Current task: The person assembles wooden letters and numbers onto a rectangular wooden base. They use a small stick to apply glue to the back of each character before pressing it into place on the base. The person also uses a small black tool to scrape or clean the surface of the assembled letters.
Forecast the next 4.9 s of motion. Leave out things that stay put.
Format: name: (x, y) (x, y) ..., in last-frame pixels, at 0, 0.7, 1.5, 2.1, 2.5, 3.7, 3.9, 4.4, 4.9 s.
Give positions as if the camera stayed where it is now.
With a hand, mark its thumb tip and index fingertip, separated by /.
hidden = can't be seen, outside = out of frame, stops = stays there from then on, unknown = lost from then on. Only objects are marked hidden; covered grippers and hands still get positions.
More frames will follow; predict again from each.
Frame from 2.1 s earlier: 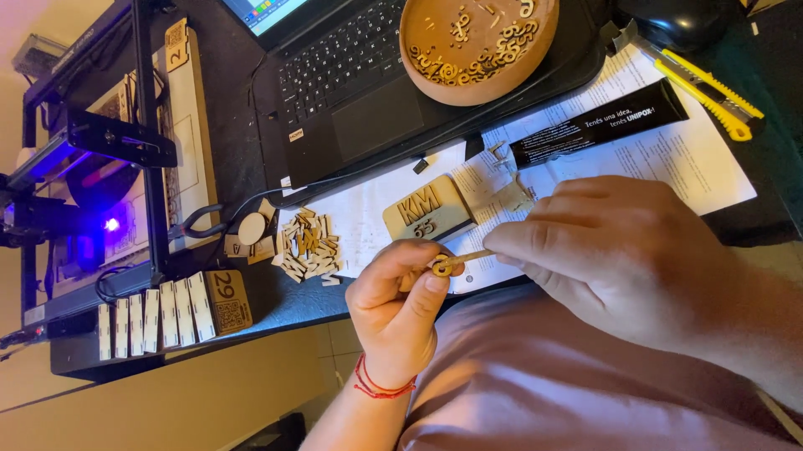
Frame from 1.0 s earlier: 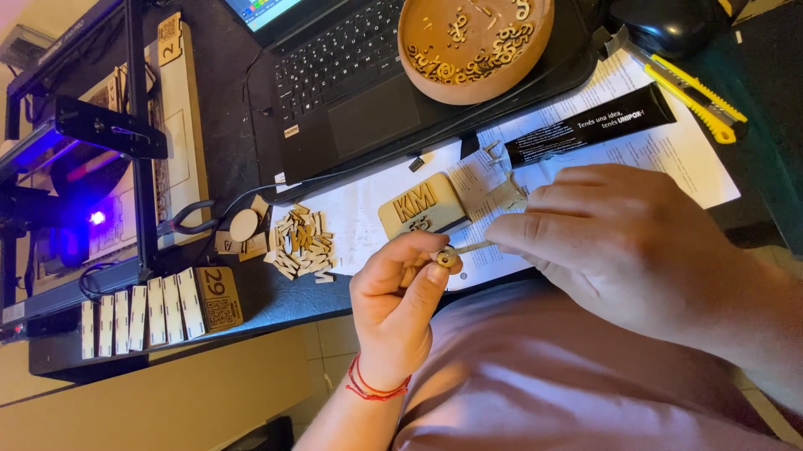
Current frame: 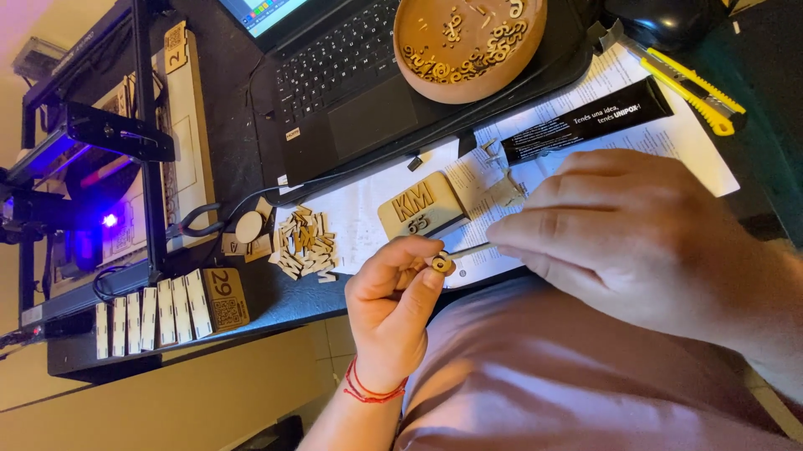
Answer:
small wooden number 6: (440, 264) (444, 269) (451, 271) (454, 270) (454, 268) hidden hidden (433, 217) (432, 218)
thin wooden glue stick: (474, 249) (481, 254) (476, 249) (472, 257) (470, 255) (503, 203) stops
left hand: (435, 272)/(434, 248) (438, 276)/(441, 252) (445, 278)/(446, 251) (449, 278)/(446, 254) (449, 276)/(445, 252) (418, 234)/(428, 214) (423, 231)/(429, 213) (429, 224)/(433, 205) (429, 219)/(434, 206)
right hand: (499, 248)/(494, 230) (515, 240)/(500, 236) (515, 234)/(490, 233) (500, 248)/(489, 246) (504, 248)/(489, 236) (518, 204)/(517, 196) (518, 209)/(516, 198) stops

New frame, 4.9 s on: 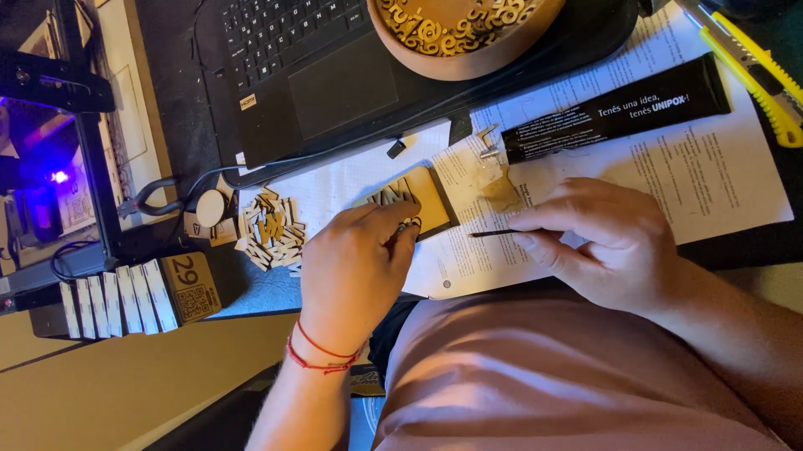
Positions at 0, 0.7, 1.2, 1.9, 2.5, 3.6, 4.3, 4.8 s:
small wooden number 6: (410, 224) (407, 222) (378, 206) (372, 197) (368, 193) (377, 196) (368, 193) (374, 197)
thin wooden glue stick: (498, 232) (509, 224) (426, 261) (411, 256) (406, 251) (413, 252) (417, 256) (407, 256)
left hand: (406, 227)/(413, 209) (396, 229)/(407, 213) (351, 244)/(379, 216) (348, 225)/(389, 204) (347, 232)/(383, 221) (362, 224)/(392, 217) (334, 223)/(362, 220) (347, 213)/(373, 210)
right hand: (517, 236)/(515, 225) (526, 230)/(525, 219) (428, 253)/(452, 251) (420, 238)/(431, 240) (423, 227)/(427, 231) (433, 223)/(435, 233) (434, 227)/(439, 242) (408, 251)/(427, 239)

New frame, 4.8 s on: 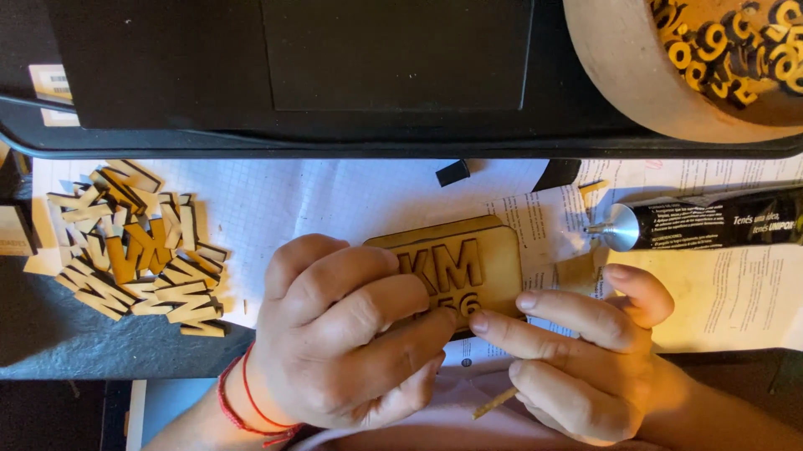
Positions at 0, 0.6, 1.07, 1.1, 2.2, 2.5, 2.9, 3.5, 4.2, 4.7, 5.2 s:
thin wooden glue stick: (497, 401) (492, 397) (500, 399) (500, 399) (503, 398) (519, 406) (496, 401) (498, 400) (498, 398) (498, 397) (558, 348)
left hand: (427, 348)/(452, 320) (429, 358)/(448, 319) (437, 362)/(462, 316) (437, 361)/(463, 316) (436, 363)/(460, 317) (414, 369)/(452, 320) (438, 355)/(468, 307) (435, 368)/(473, 311) (441, 372)/(464, 321) (439, 367)/(464, 316) (395, 328)/(366, 332)
right hand: (502, 396)/(532, 376) (489, 387)/(529, 372) (534, 385)/(531, 375) (534, 385)/(530, 375) (527, 386)/(529, 374) (566, 376)/(545, 382) (514, 390)/(527, 374) (512, 386)/(528, 372) (505, 395)/(522, 372) (500, 383)/(520, 371) (581, 343)/(581, 327)

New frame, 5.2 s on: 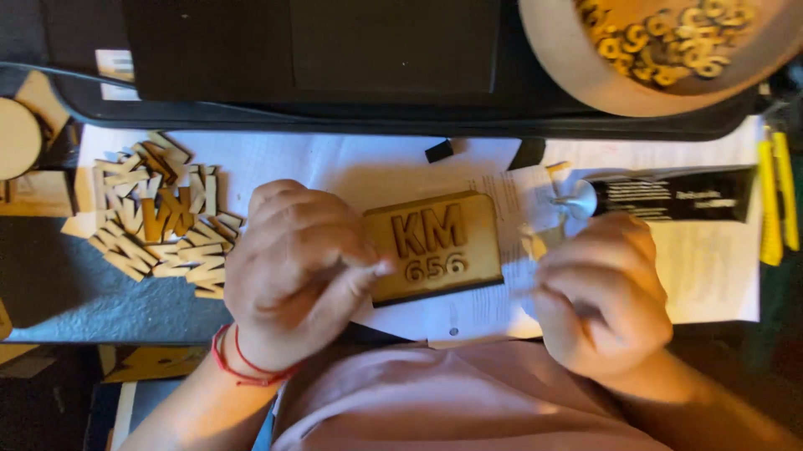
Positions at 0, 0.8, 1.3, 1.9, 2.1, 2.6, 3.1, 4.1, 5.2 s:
thin wooden glue stick: (527, 293) (593, 267) (540, 299) hidden hidden hidden hidden hidden hidden
left hand: (388, 258)/(365, 260) (347, 270)/(352, 267) (372, 308)/(346, 298) (404, 343)/(388, 271) (396, 339)/(379, 273) (389, 340)/(374, 275) (396, 340)/(386, 255) (395, 341)/(379, 256) (397, 342)/(379, 255)
right hand: (545, 285)/(546, 276) (613, 277)/(611, 271) (550, 323)/(545, 308) (448, 308)/(439, 300) (453, 301)/(442, 294) (456, 292)/(442, 290) (458, 296)/(443, 289) (478, 290)/(441, 281) (472, 291)/(434, 281)

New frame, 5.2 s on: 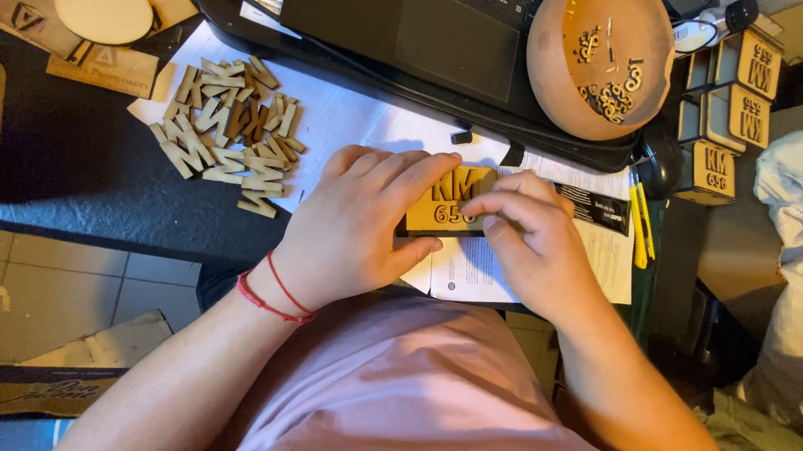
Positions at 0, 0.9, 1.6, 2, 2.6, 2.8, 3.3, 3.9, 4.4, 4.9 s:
right hand: (491, 218)/(465, 210) (501, 211)/(472, 206) (510, 211)/(481, 204) (503, 218)/(469, 215) (498, 221)/(474, 229) (498, 216)/(474, 218) (499, 218)/(477, 229) (501, 219)/(474, 224) stops

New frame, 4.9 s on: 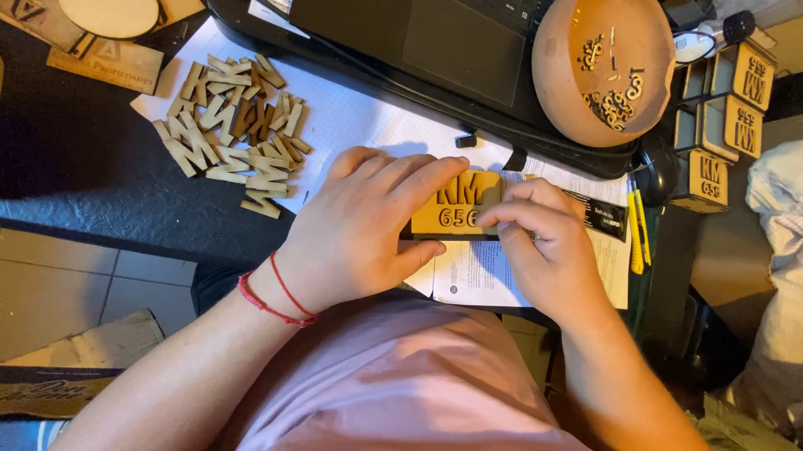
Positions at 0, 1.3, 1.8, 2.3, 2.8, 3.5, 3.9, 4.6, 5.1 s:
left hand: (438, 250)/(460, 165) (438, 251)/(459, 164) (437, 251)/(458, 166) (437, 252)/(460, 167) (438, 254)/(459, 166) (437, 249)/(460, 165) (467, 232)/(466, 168) (520, 277)/(476, 302) (470, 353)/(432, 367)
right hand: (505, 218)/(479, 223) (503, 219)/(483, 216) (501, 225)/(476, 227) (485, 222)/(472, 219) (488, 217)/(472, 214) (514, 211)/(504, 212) (500, 214)/(498, 215) (513, 284)/(522, 288) (500, 363)/(488, 358)

